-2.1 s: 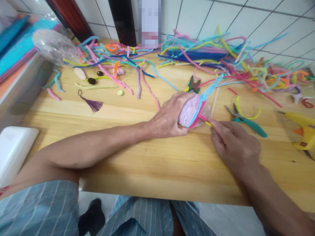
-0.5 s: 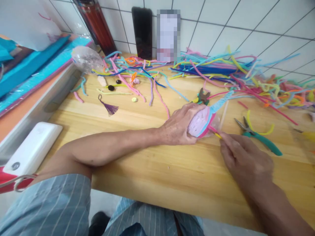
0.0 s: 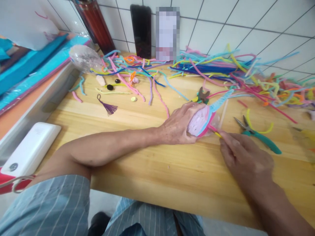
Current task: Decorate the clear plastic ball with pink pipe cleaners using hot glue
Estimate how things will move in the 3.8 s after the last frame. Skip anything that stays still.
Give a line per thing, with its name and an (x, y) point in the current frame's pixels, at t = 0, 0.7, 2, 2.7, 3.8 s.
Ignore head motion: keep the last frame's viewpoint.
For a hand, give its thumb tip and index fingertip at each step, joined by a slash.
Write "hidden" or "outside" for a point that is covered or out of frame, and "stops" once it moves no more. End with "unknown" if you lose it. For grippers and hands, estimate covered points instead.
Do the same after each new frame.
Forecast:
yellow utility knife: (219, 136) (218, 135) (222, 137) (225, 137) (246, 139)
right hand: (223, 139)/(214, 129) (224, 137)/(219, 121) (219, 137)/(209, 127) (223, 136)/(216, 126) unknown

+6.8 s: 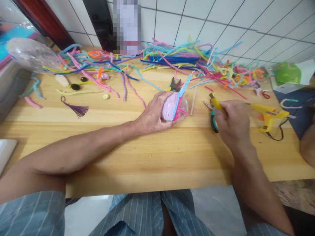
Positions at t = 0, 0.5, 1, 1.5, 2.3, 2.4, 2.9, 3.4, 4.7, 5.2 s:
yellow utility knife: (218, 105) (200, 125) (193, 125) (191, 120) (190, 118) stops
right hand: (213, 110)/(209, 106) (194, 125)/(190, 121) (187, 127)/(186, 121) (191, 122)/(186, 118) (190, 120)/(184, 115) stops

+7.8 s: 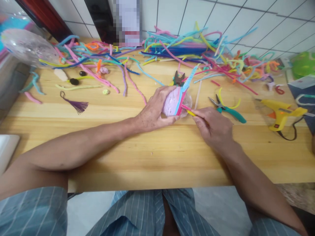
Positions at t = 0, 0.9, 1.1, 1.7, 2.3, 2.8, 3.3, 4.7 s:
clear plastic ball wrapped with pipe cleaners: (177, 102) (177, 101) (177, 100) (180, 102) (178, 102) (177, 102) (177, 102) (172, 84)
yellow utility knife: (193, 115) (194, 114) (195, 113) (201, 107) (196, 110) (196, 110) (195, 111) (196, 91)
left hand: (177, 121)/(178, 88) (179, 121)/(178, 88) (181, 120)/(179, 87) (187, 115)/(180, 86) (184, 116)/(177, 87) (184, 116)/(177, 87) (183, 117)/(176, 88) (178, 91)/(166, 70)
right hand: (194, 118)/(186, 113) (194, 116)/(187, 112) (194, 115)/(187, 111) (200, 109)/(195, 108) (196, 111)/(192, 109) (196, 112)/(191, 109) (196, 112)/(189, 110) (187, 101)/(190, 89)

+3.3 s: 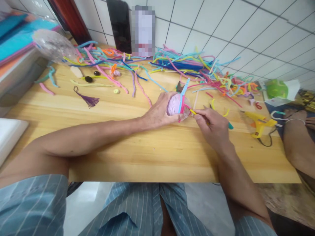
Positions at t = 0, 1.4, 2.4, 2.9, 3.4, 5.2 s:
clear plastic ball wrapped with pipe cleaners: (179, 106) (175, 91) (177, 92) (176, 92) (177, 92) (180, 90)
yellow utility knife: (194, 113) (194, 99) (194, 91) (194, 91) hidden hidden
left hand: (183, 119)/(178, 94) (180, 97)/(170, 79) (179, 103)/(174, 82) (180, 102)/(176, 82) (181, 102)/(176, 82) (180, 81)/(176, 82)
right hand: (194, 115)/(189, 113) (186, 107)/(189, 97) (177, 106)/(179, 87) (176, 106)/(177, 91) (176, 106)/(177, 89) (187, 99)/(189, 82)

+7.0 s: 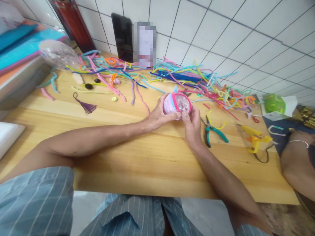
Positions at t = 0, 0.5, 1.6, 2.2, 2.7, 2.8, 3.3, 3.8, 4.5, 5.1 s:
left hand: (182, 115)/(172, 94) (182, 117)/(173, 90) (181, 121)/(177, 94) (181, 121)/(177, 94) (181, 121)/(175, 91) (181, 121)/(176, 91) (182, 118)/(179, 94) (181, 112)/(175, 95) (181, 116)/(175, 93) (180, 115)/(176, 94)
right hand: (183, 112)/(184, 104) (185, 111)/(186, 103) (181, 109)/(185, 102) (179, 111)/(184, 102) (183, 107)/(186, 100) (184, 107)/(185, 101) (186, 104)/(184, 104) (176, 115)/(183, 98) (176, 116)/(180, 101) (178, 117)/(182, 101)

